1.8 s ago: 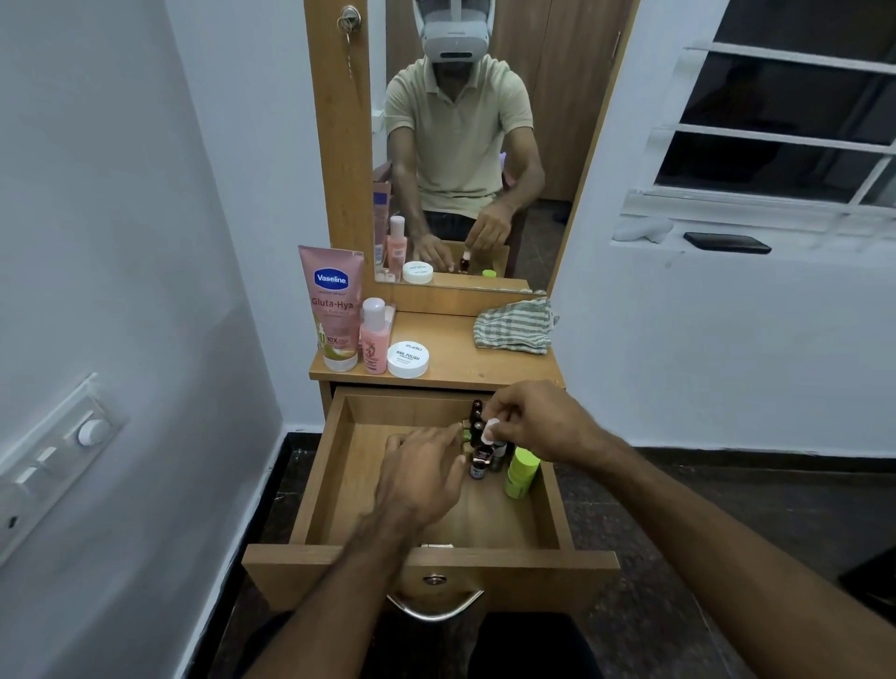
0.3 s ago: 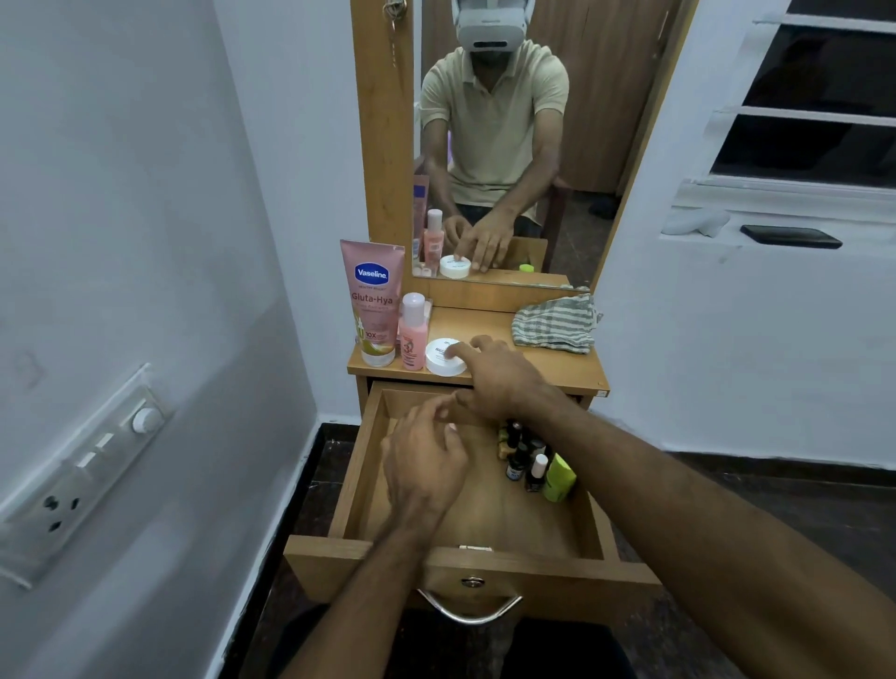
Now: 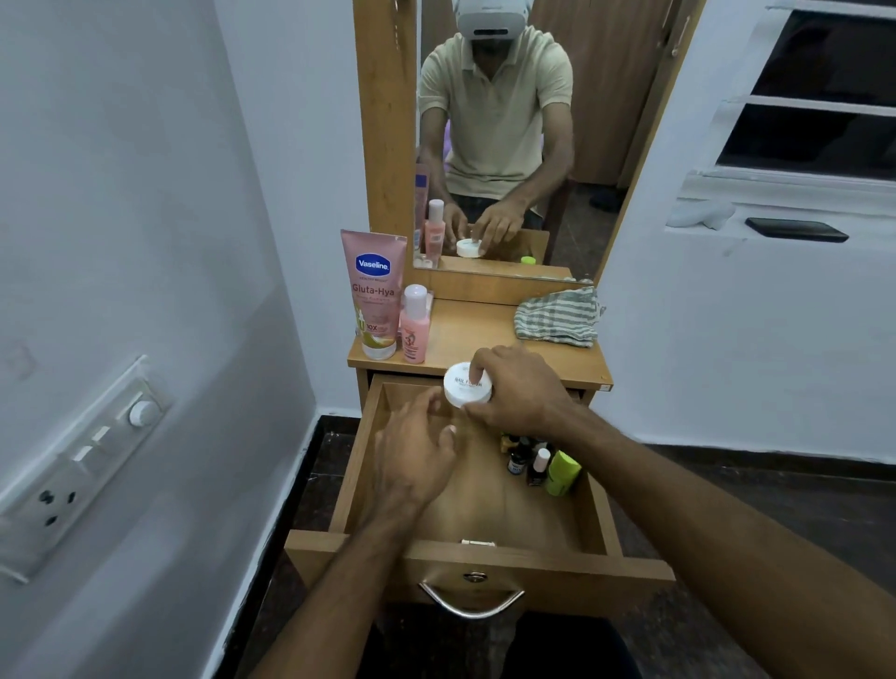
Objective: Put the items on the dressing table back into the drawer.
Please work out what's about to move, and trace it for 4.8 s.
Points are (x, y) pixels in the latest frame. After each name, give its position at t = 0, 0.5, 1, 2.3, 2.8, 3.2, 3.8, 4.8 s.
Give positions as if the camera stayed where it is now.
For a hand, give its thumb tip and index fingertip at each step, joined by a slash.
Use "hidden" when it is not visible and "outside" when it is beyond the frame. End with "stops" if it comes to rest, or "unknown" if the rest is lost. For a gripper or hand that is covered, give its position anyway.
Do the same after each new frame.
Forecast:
round white jar: (466, 385) (471, 462) (474, 468) stops
small pink bottle: (414, 325) (414, 325) (414, 325) (522, 417) (535, 455) (533, 510) (532, 537) (541, 539)
left hand: (454, 427)/(441, 388) (464, 477)/(465, 462) (454, 482)/(461, 461) (524, 421)/(509, 370) (508, 459)/(491, 442) (507, 523)/(488, 507) (505, 533)/(493, 527) (378, 281)/(364, 277)
right hand: (464, 406)/(473, 376) (474, 480)/(478, 448) (474, 455)/(481, 442) (527, 399)/(526, 375) (542, 470)/(529, 440) (541, 516)/(530, 500) (541, 543)/(542, 529) (385, 330)/(397, 310)

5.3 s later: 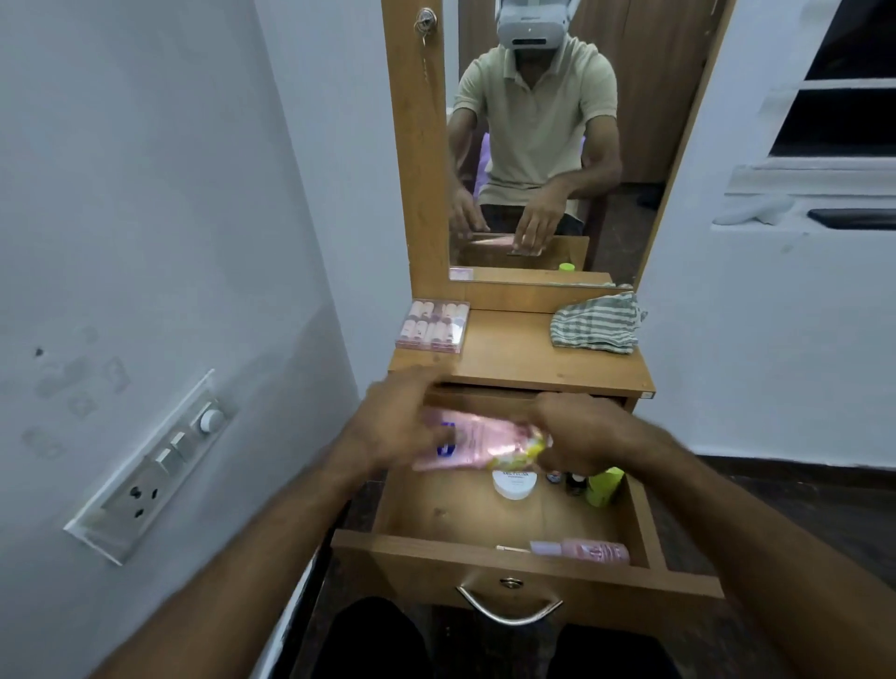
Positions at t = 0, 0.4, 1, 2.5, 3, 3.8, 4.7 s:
small pink bottle: (582, 550) (582, 550) (582, 550) (567, 545) stops
pink Vaseline tube: (476, 441) (486, 495) (488, 513) (499, 517) (488, 517) stops
clear box of pink press-on nails: (434, 326) (434, 326) (434, 326) (434, 326) (434, 326) (434, 326) (424, 353)
left hand: (459, 432)/(454, 364) (476, 523)/(489, 469) (472, 532)/(485, 484) (484, 538)/(494, 487) (472, 517)/(481, 460) (415, 361)/(411, 344) (390, 375)/(385, 364)
right hand: (529, 465)/(513, 434) (522, 507)/(503, 466) (516, 470)/(489, 462) (583, 549)/(588, 538) (551, 475)/(542, 465) (470, 367)/(469, 364) (447, 363)/(448, 362)

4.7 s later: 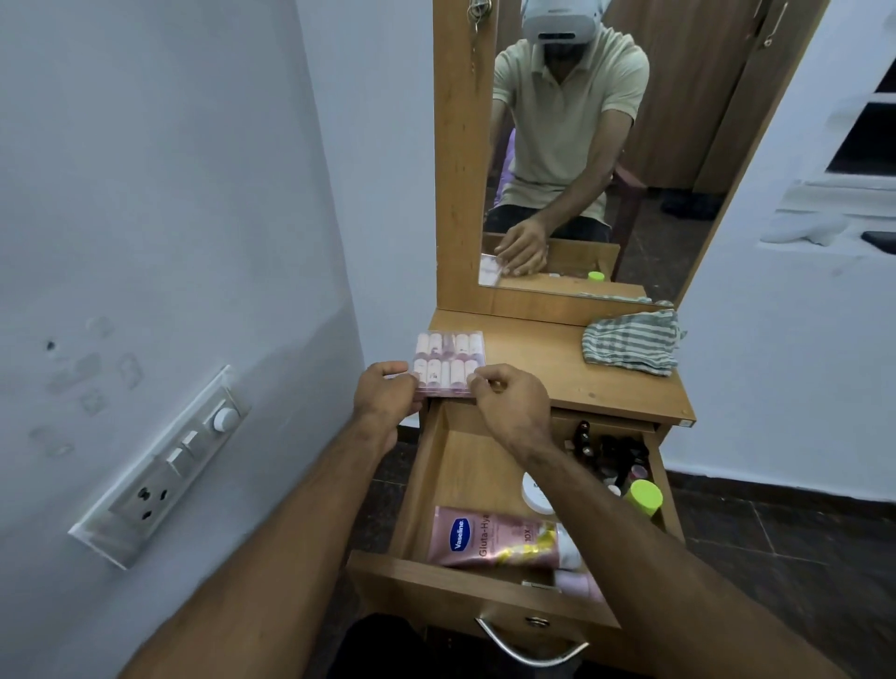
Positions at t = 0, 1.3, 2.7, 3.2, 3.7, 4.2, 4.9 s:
round white jar: (536, 493) (536, 493) (537, 490) (528, 468) (536, 470) stops
clear box of pink press-on nails: (449, 363) (487, 460) (480, 462) stops
left hand: (411, 382)/(406, 370) (465, 481)/(462, 453) (484, 491)/(479, 477) (482, 484)/(480, 466) stops
right hand: (474, 375)/(474, 373) (501, 466)/(511, 449) (553, 487)/(543, 473) (543, 472)/(531, 462) (532, 564)/(516, 518) (522, 568)/(509, 516) (599, 588)/(603, 567)

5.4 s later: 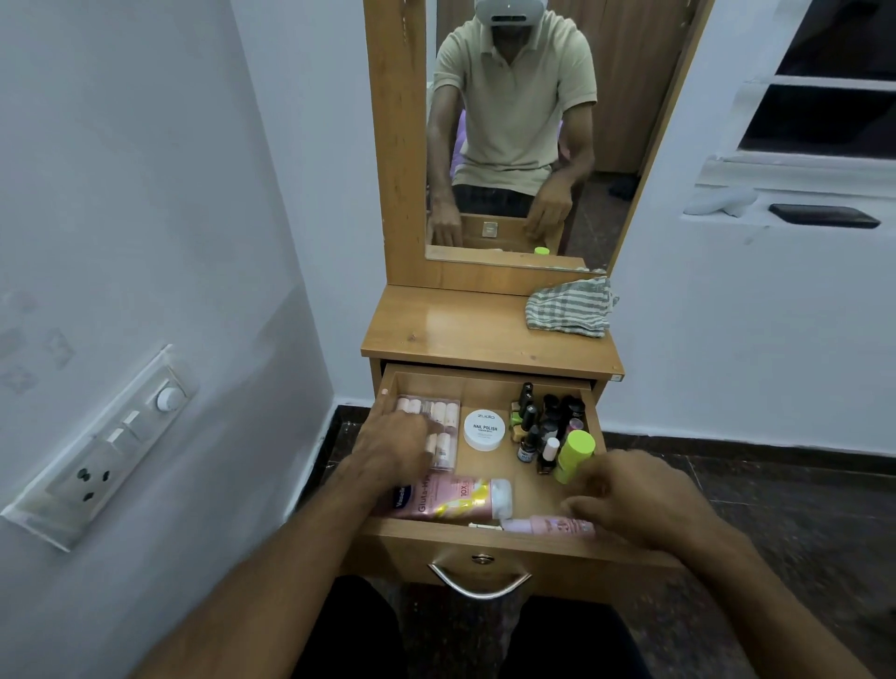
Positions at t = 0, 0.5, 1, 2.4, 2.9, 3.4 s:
wooden drawer with metal handle: (483, 519) (483, 520) (482, 508) (486, 408) (487, 394) (485, 392)
left hand: (437, 451)/(443, 420) (391, 507)/(388, 459) (398, 512)/(394, 464) (404, 381)/(400, 383) (365, 347)/(398, 366) (364, 334)/(402, 357)
right hand: (559, 507)/(568, 494) (637, 571)/(631, 553) (621, 554)/(623, 539) (571, 437)/(582, 414) (565, 421)/(583, 399) (554, 413)/(572, 385)

